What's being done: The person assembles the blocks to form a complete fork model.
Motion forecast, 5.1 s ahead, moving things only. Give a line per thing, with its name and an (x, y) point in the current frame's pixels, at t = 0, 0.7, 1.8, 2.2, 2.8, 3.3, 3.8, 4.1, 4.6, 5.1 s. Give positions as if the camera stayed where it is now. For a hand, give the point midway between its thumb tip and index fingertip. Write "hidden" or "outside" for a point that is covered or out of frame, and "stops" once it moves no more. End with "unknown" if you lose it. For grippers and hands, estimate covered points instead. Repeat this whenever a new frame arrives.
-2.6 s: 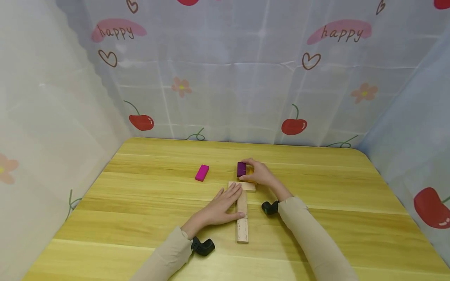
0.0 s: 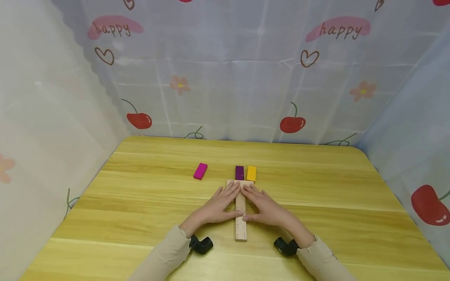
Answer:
magenta rectangular block: (200, 171) hidden (201, 171) (201, 169) (218, 172) (224, 170) stops
left hand: (243, 199) (216, 173) (202, 171) (203, 170) (219, 172) (225, 170) stops

